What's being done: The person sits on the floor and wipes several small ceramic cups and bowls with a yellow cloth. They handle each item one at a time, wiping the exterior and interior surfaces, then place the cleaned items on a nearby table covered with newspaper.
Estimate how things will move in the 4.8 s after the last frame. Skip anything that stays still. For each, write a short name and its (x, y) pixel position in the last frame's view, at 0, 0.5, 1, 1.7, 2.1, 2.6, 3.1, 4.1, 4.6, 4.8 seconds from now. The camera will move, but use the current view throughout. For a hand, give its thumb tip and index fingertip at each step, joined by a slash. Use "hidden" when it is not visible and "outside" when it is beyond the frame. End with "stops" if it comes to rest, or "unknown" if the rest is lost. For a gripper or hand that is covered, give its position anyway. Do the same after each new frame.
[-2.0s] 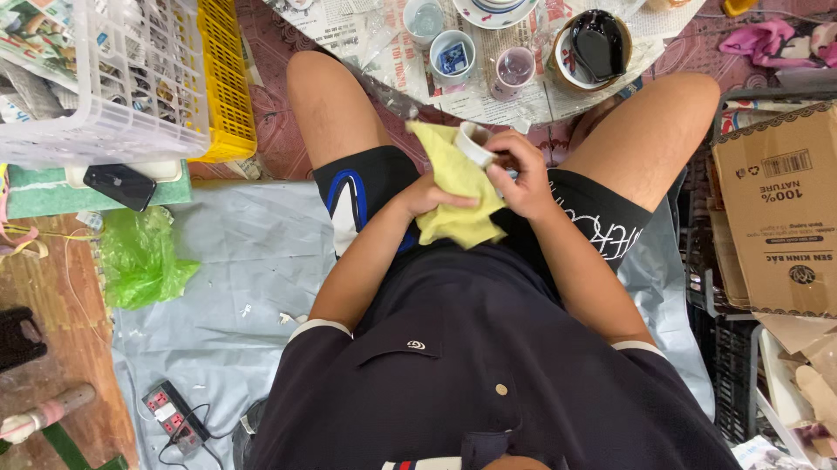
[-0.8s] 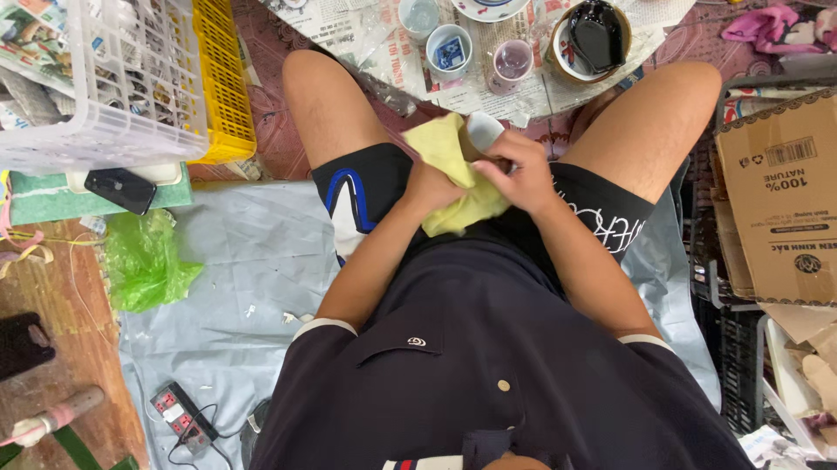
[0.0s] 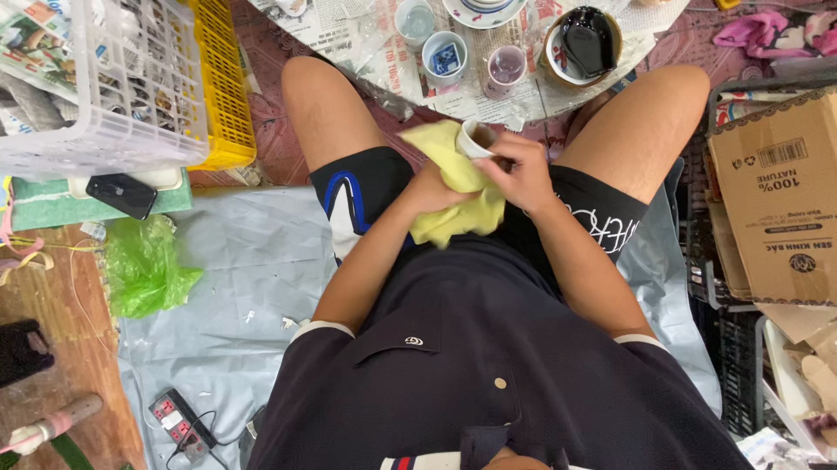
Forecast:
yellow cloth: (452, 180) (444, 169) (453, 187) (412, 167) (436, 166) (403, 154) (438, 171) (473, 202) (460, 191) (468, 187)
tall brown ceramic mug: (476, 142) (474, 140) (469, 154) (447, 153) (472, 155) (433, 141) (467, 145) (467, 143) (462, 144) (471, 141)
left hand: (476, 194)/(471, 156) (473, 183)/(463, 157) (471, 193)/(473, 169) (458, 159)/(460, 135) (462, 171)/(455, 141) (413, 140)/(404, 128) (423, 143)/(423, 131) (432, 150)/(446, 132) (385, 144)/(403, 123) (418, 130)/(433, 131)
right hand: (478, 162)/(488, 157) (469, 164)/(484, 160) (481, 167)/(496, 174) (450, 187)/(466, 131) (480, 159)/(484, 152) (455, 175)/(456, 141) (494, 164)/(485, 135) (491, 160)/(485, 126) (487, 158)/(479, 126) (497, 152)/(489, 124)

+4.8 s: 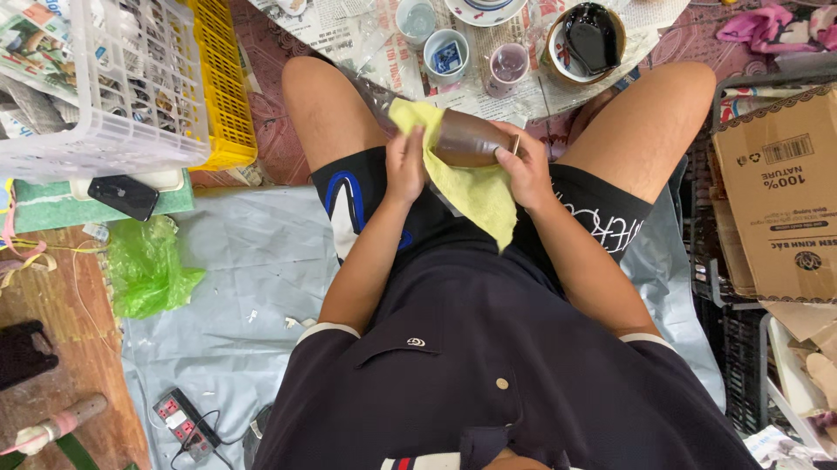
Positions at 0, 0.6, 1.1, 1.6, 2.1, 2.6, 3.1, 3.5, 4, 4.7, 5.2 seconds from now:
yellow cloth: (468, 187) (454, 216) (446, 215) (463, 173) (404, 43) (370, 4) (372, 3) (376, 10) (333, 13) (334, 3) (354, 1)
tall brown ceramic mug: (471, 141) (452, 157) (469, 169) (525, 99) outside outside outside outside outside hidden hidden
left hand: (418, 131)/(433, 131) (429, 144)/(440, 165) (393, 149)/(419, 165) (472, 141)/(461, 145) outside outside outside outside outside outside outside
right hand: (498, 153)/(488, 124) (468, 177)/(465, 136) (503, 161)/(488, 151) (564, 113)/(524, 111) outside outside outside outside outside (424, 16)/outside outside

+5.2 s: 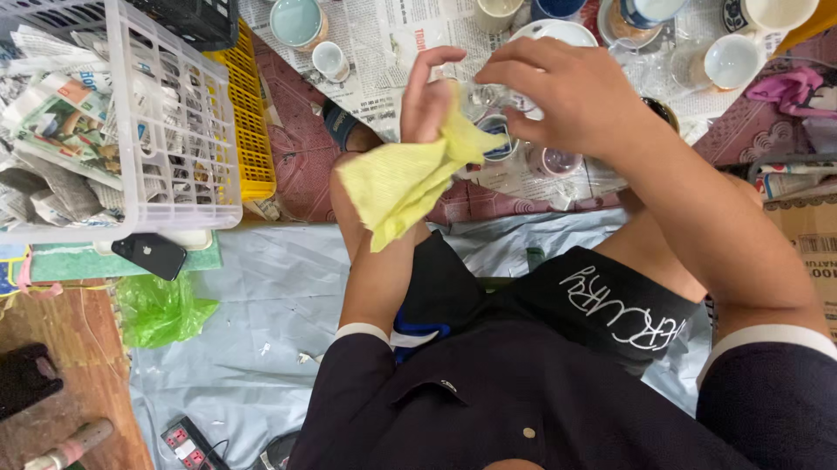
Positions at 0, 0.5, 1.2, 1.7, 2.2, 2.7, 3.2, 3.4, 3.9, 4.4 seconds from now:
yellow cloth: (408, 176) (489, 312) (516, 273) (519, 267) (508, 282) (512, 283) (544, 268) (560, 261) (531, 299) (555, 284)
small clear glass: (479, 95) (531, 245) (461, 260) (505, 258) (498, 248) (509, 272) (511, 276) (500, 280) (510, 265) (524, 282)
left hand: (450, 95)/(456, 76) (563, 265)/(553, 252) (445, 248)/(468, 249) (514, 281)/(514, 263) (493, 249)/(518, 242) (501, 280)/(529, 263) (524, 292)/(517, 264) (515, 267)/(504, 257) (508, 257)/(512, 250) (527, 292)/(529, 270)
right hand: (512, 111)/(487, 80) (519, 315)/(617, 258) (563, 266)/(571, 260) (526, 275)/(538, 279) (512, 316)/(497, 313) (516, 284)/(527, 251) (567, 260)/(563, 249) (587, 262)/(608, 237) (541, 296)/(561, 273) (565, 267)/(558, 253)

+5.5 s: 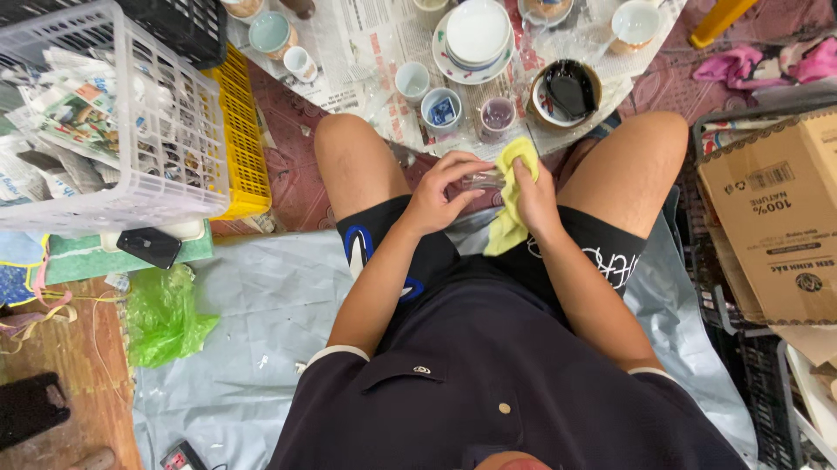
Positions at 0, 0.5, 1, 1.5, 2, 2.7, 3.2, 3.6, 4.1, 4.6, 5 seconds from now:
yellow cloth: (513, 193) (485, 230) (475, 194) (482, 190) (492, 206) (486, 193) (480, 197) (484, 196) (480, 201) (478, 191) (481, 183)
small clear glass: (481, 180) (458, 183) (453, 186) (456, 188) (465, 223) (456, 214) (453, 209) (455, 218) (454, 207) stops
left hand: (480, 195)/(489, 164) (473, 193)/(472, 165) (470, 178)/(455, 187) (454, 174)/(457, 190) (475, 229)/(470, 207) (456, 228)/(455, 202) (436, 201)/(451, 206) (454, 232)/(450, 200) (438, 201)/(449, 204) (446, 210)/(448, 189) (452, 220)/(449, 191)
right hand: (519, 161)/(508, 155) (463, 207)/(460, 194) (474, 207)/(472, 184) (481, 199)/(479, 176) (488, 179)/(476, 184) (490, 184)/(483, 176) (494, 200)/(479, 180) (488, 191)/(478, 175) (491, 202)/(475, 183) (489, 187)/(479, 169) (487, 177)/(475, 157)

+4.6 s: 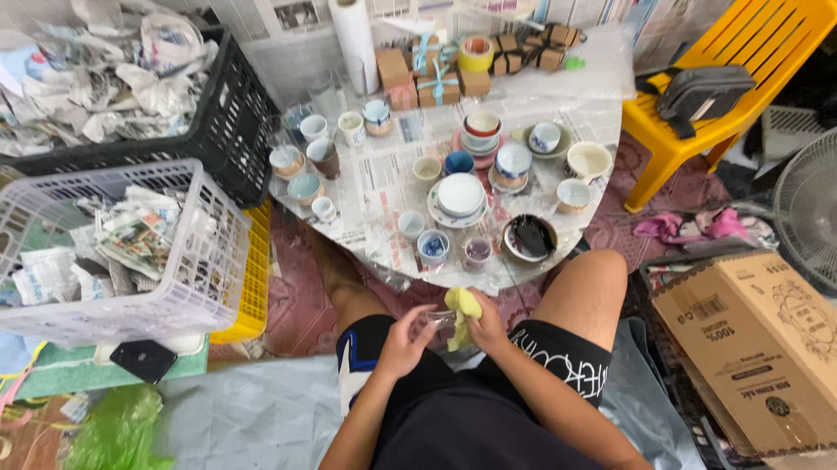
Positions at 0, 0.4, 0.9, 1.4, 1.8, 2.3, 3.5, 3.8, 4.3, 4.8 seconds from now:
yellow cloth: (460, 313) (462, 308) (469, 312) (470, 307) (467, 312) (472, 307) (472, 307) (454, 331) (451, 323) (437, 342)
small clear glass: (438, 322) (440, 322) (446, 317) (444, 315) (444, 318) (449, 321) (445, 317) (429, 316) (357, 258) (316, 207)
left hand: (434, 328)/(435, 311) (438, 335)/(436, 310) (433, 308)/(446, 314) (448, 324)/(445, 301) (432, 313)/(439, 326) (447, 332)/(441, 324) (443, 331)/(440, 305) (438, 325)/(436, 302) (351, 248)/(347, 235) (313, 198)/(299, 198)
right hand: (469, 310)/(460, 295) (467, 303)/(456, 286) (474, 314)/(465, 297) (474, 302)/(466, 290) (470, 312)/(460, 296) (473, 302)/(467, 295) (474, 301)/(468, 290) (445, 322)/(442, 320) (459, 311)/(450, 307) (444, 338)/(431, 318)

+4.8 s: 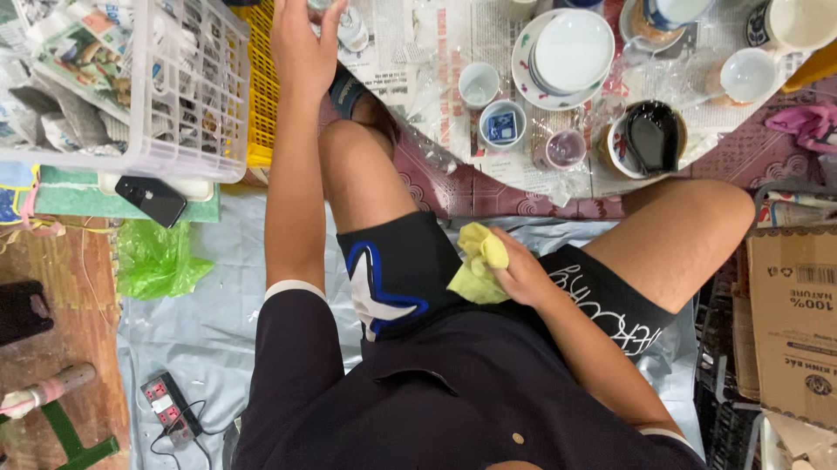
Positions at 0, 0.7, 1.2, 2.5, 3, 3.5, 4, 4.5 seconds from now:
yellow cloth: (479, 264) (476, 264) (523, 235) (538, 257) (545, 257) (541, 257) (526, 261) (543, 252)
small clear glass: (344, 25) (346, 32) (488, 248) (504, 238) (509, 248) (504, 249) (498, 231) (508, 245)
left hand: (339, 5)/(316, 3) (353, 34)/(328, 7) (489, 254)/(496, 217) (495, 221)/(491, 249) (505, 263)/(509, 243) (508, 262)/(501, 244) (492, 217)/(485, 243) (506, 263)/(516, 228)
right hand: (489, 260)/(480, 232) (486, 264)/(476, 244) (551, 241)/(530, 223) (546, 249)/(555, 244) (567, 243)/(567, 236) (560, 245)/(561, 238) (530, 259)/(541, 255) (562, 240)/(559, 234)

